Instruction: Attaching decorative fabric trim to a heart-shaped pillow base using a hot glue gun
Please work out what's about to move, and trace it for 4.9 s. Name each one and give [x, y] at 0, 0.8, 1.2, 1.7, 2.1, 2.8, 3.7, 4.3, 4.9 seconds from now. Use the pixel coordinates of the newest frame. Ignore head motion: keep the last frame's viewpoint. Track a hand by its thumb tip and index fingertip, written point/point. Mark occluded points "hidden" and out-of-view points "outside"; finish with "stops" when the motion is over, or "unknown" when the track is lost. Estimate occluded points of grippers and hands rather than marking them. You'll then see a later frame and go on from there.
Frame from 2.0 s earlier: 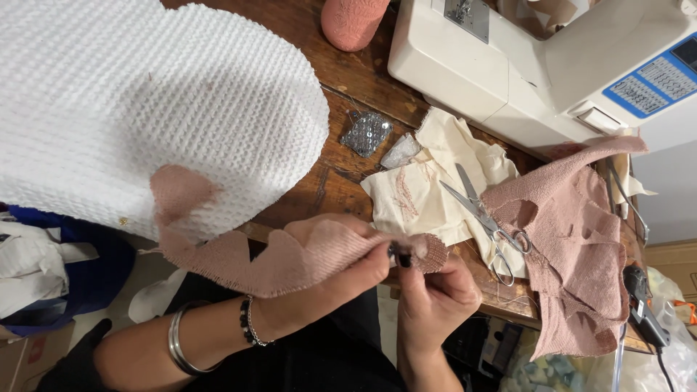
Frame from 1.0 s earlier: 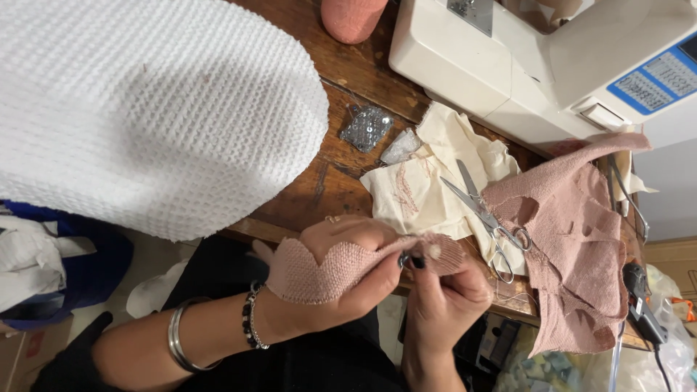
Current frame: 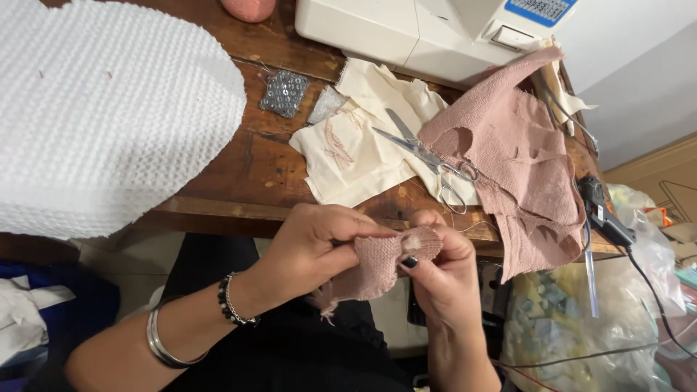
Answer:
pink scalloped fabric strip: [376, 265] [391, 264] [398, 265] [429, 265] [485, 254] [524, 252] [520, 252] stops
black hot glue gun: [602, 215] [602, 215] [602, 215] [602, 215] [595, 211] [618, 330] [594, 321] [576, 327] [543, 326]
left hand: [374, 249]/[397, 232] [406, 257]/[423, 240] [397, 230]/[407, 219] [449, 259]/[456, 249] [505, 278]/[515, 255] [544, 267]/[556, 246] [537, 258]/[550, 235] [535, 245]/[548, 231] [537, 241]/[546, 232]
right hand: [406, 257]/[411, 244] [420, 248]/[432, 246] [412, 282]/[390, 279] [471, 301]/[454, 298] [607, 241]/[604, 190] [608, 340]/[598, 311] [579, 331]/[573, 309] [561, 338]/[560, 318] [529, 335]/[538, 320]

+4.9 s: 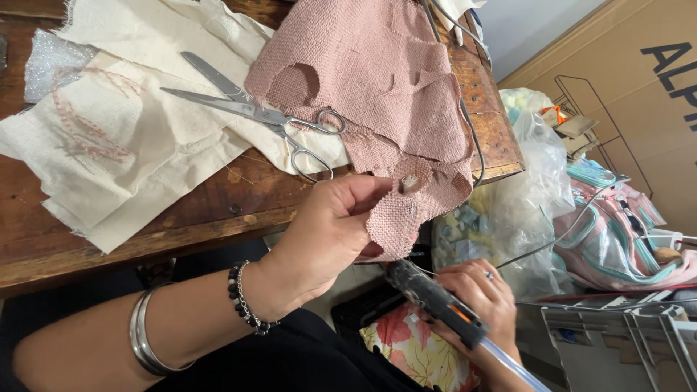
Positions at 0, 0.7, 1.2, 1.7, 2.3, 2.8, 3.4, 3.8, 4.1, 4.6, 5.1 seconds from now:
pink scalloped fabric strip: [394, 222] [277, 263] [176, 352] [150, 372] [98, 351] outside outside outside outside outside outside
black hot glue gun: [436, 302] [491, 135] stops
left hand: [412, 212]/[422, 195] [288, 267]/[305, 211] outside/[225, 333] [151, 371]/[154, 330] outside/[69, 355] outside [3, 347]/[52, 344] [24, 342]/[45, 363] [24, 348]/[20, 376] [30, 343]/[37, 342] [15, 353]/[35, 343]
right hand: [423, 314]/[435, 287] [521, 167]/[528, 122] [269, 311]/[253, 270] [203, 367]/[204, 326] [219, 313]/[220, 292] [141, 246]/[151, 242] [137, 306]/[156, 310] [146, 300]/[162, 296] [156, 298]/[167, 290] [142, 308]/[160, 299] [121, 311]/[147, 303]

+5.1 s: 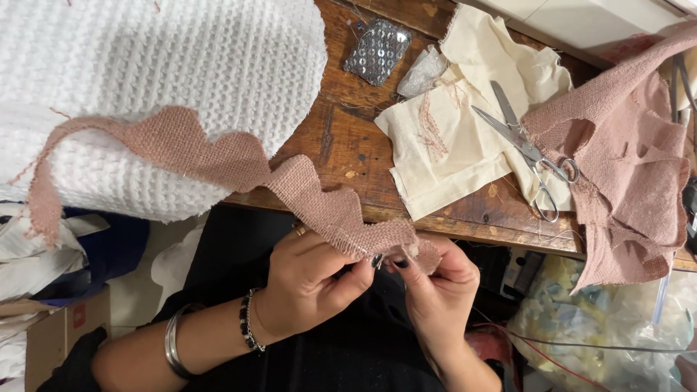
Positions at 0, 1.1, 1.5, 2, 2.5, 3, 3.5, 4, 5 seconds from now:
pink scalloped fabric strip: [245, 163] [244, 172] [245, 173] [245, 168] [247, 167] [247, 168] [251, 177] stops
left hand: [369, 262]/[367, 259] [374, 272]/[382, 260] [372, 270]/[374, 253] [367, 268]/[366, 253] [361, 277]/[354, 264] [349, 284]/[347, 281] [352, 278]/[338, 288] [350, 269]/[328, 289] [359, 288]/[344, 274]
right hand: [398, 256]/[404, 256] [393, 268]/[398, 272] [387, 268]/[391, 267] [385, 267]/[386, 278] [376, 278]/[381, 285] [388, 265]/[401, 261] [386, 263]/[399, 267] [382, 270]/[400, 262] [382, 266]/[391, 266]

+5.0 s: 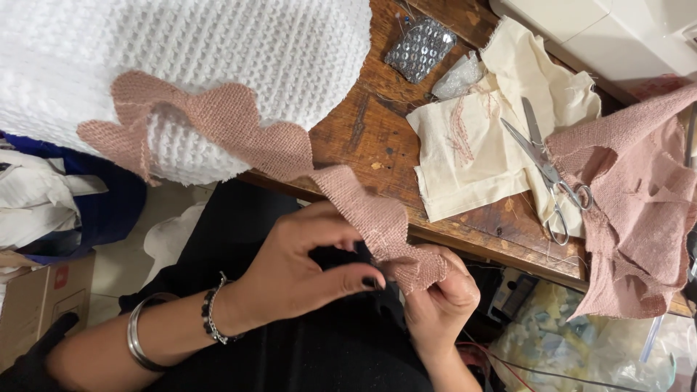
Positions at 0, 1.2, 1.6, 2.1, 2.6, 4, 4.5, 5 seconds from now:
pink scalloped fabric strip: [283, 152] [287, 186] [287, 196] [289, 190] [290, 190] [300, 222] [311, 217] [313, 225]
left hand: [380, 277]/[363, 263] [373, 264]/[380, 262] [371, 276]/[387, 252] [371, 269]/[371, 262] [375, 264]/[382, 263] [383, 264]/[406, 243] [394, 281]/[391, 274] [349, 353]/[378, 292]
right hand: [394, 263]/[402, 265] [402, 269]/[406, 269] [398, 265]/[406, 277] [401, 275]/[407, 280] [404, 268]/[404, 274] [404, 265]/[405, 269] [385, 292]/[405, 291] [403, 291]/[406, 277]

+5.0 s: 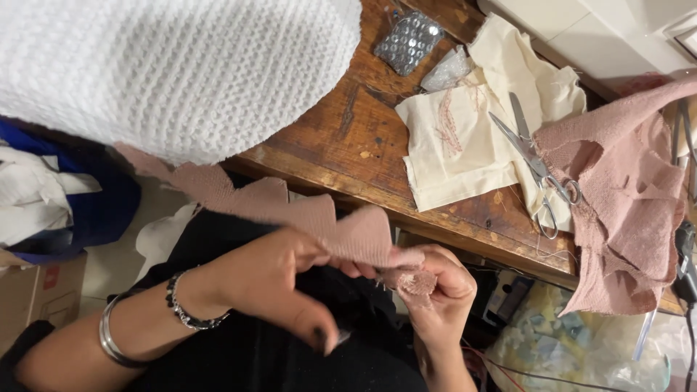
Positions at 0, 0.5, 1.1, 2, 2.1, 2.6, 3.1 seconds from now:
pink scalloped fabric strip: [305, 216] [301, 227] [305, 230] [389, 240] [417, 246] [441, 272] [447, 239]
left hand: [338, 341]/[368, 282] [383, 270]/[376, 270] [378, 280]/[381, 266] [435, 277]/[447, 269] [438, 275]/[447, 272] [447, 290]/[464, 297] [433, 262]/[442, 229]
right hand: [394, 282]/[398, 269] [388, 273]/[399, 274] [377, 284]/[385, 282] [434, 276]/[442, 275] [444, 277]/[453, 281] [475, 324]/[477, 318] [459, 293]/[480, 294]

